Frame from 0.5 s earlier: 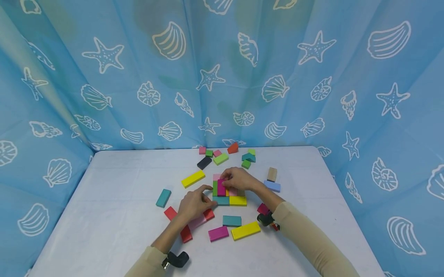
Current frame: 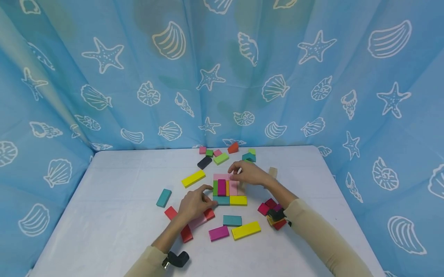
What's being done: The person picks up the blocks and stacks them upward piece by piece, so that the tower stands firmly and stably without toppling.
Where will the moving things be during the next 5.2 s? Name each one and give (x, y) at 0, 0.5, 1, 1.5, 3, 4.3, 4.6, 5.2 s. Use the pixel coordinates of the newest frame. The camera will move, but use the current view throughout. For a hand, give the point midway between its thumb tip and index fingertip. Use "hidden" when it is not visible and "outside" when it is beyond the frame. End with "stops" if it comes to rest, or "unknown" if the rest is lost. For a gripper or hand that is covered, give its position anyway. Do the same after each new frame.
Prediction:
light blue block: (273, 186) (273, 186) (270, 186) (269, 187) (238, 184) stops
right hand: (233, 174) (267, 179) (270, 184) (269, 186) (240, 178) (241, 181) (241, 181) (243, 177)

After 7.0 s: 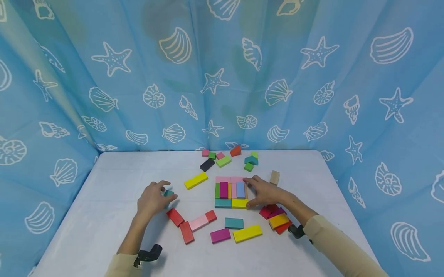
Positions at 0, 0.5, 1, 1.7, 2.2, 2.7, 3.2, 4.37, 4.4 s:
long yellow block: (196, 181) (196, 181) (196, 181) (197, 180) (213, 176) (231, 182) stops
left hand: (179, 189) (172, 197) (176, 193) (194, 184) (209, 179) (226, 181) stops

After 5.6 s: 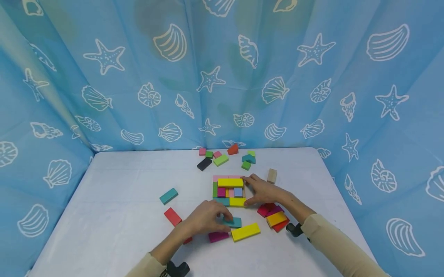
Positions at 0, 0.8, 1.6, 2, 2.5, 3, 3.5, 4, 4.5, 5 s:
long yellow block: (246, 232) (246, 232) (245, 232) (233, 199) (229, 192) stops
left hand: (235, 222) (240, 232) (238, 226) (226, 197) (223, 190) (224, 190) (225, 190) (225, 185) stops

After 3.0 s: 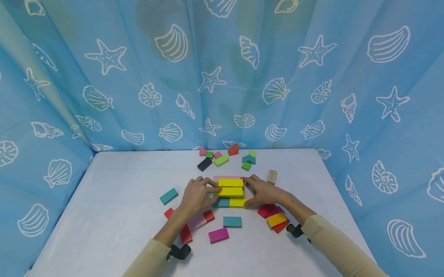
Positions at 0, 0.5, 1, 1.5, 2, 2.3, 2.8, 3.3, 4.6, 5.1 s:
left hand: (224, 191) (225, 190) (225, 186) (227, 185) (227, 185) (224, 185) (220, 188) (219, 188) (215, 186) (180, 188)

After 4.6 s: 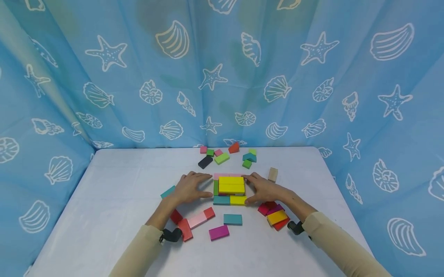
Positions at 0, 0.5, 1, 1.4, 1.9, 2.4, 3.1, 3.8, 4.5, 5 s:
teal block: (169, 192) (171, 192) (173, 194) (188, 186) (221, 183) (227, 182) stops
left hand: (216, 184) (180, 186) (181, 190) (197, 182) (224, 175) (230, 176) (231, 176) (230, 176) (228, 173) (234, 199)

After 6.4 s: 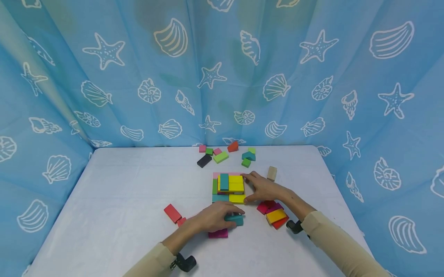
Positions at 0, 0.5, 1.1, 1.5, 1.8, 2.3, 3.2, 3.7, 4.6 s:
teal block: (234, 220) (241, 212) (238, 188) (236, 183) stops
left hand: (243, 217) (248, 205) (242, 182) (240, 176) stops

